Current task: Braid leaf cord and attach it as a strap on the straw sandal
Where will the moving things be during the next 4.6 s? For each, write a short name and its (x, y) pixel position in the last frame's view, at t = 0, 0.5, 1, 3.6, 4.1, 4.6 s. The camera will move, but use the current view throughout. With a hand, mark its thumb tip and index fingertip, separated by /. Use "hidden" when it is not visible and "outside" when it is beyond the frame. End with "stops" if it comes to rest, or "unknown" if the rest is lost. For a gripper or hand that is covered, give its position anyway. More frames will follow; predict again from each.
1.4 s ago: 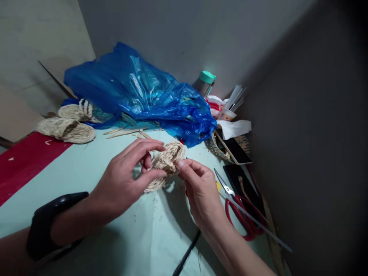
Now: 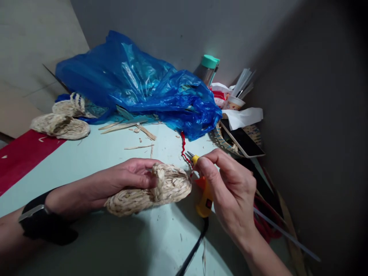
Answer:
woven straw sandal: (149, 192) (148, 206) (160, 201) (155, 209) (156, 209) (160, 188)
left hand: (167, 187)/(179, 175) (170, 189)/(181, 186) (160, 177)/(167, 166) unknown
right hand: (201, 160)/(199, 177) (171, 187)/(167, 177) (183, 182)/(173, 185) (175, 192)/(168, 181) (168, 192)/(163, 192) (178, 181)/(177, 184)

